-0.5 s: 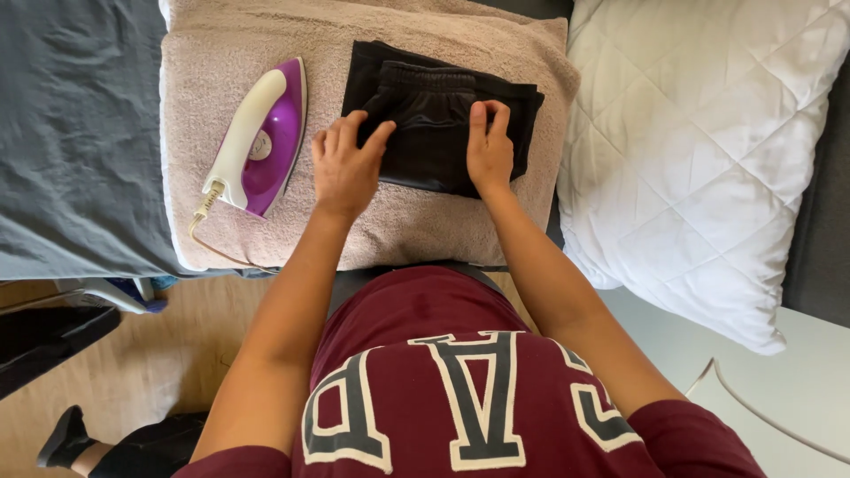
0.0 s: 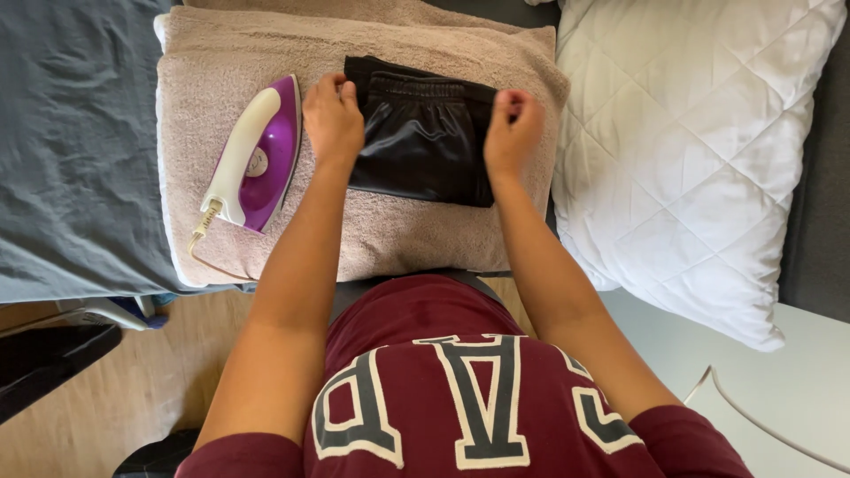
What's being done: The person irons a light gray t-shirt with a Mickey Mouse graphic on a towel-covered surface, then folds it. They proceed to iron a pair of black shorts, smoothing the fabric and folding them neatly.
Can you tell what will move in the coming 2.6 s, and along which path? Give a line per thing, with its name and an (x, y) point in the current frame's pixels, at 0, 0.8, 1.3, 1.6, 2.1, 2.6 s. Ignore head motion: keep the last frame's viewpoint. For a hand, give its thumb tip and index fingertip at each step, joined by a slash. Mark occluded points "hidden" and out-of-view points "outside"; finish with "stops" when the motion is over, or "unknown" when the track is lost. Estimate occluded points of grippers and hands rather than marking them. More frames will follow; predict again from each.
folded black shorts: (425, 135) (423, 136) (430, 139) (433, 137) (441, 128) (441, 128)
purple and white iron: (255, 158) (255, 158) (255, 158) (255, 158) (274, 152) (356, 151)
left hand: (347, 85)/(343, 82) (344, 74)/(340, 74) (399, 116)/(386, 85) (428, 139)/(416, 85) (280, 129)/(238, 82) (381, 150)/(376, 121)
right hand: (501, 94)/(504, 99) (531, 116)/(534, 122) (512, 138)/(538, 124) (503, 132)/(541, 115) (415, 178)/(419, 140) (465, 160)/(483, 176)

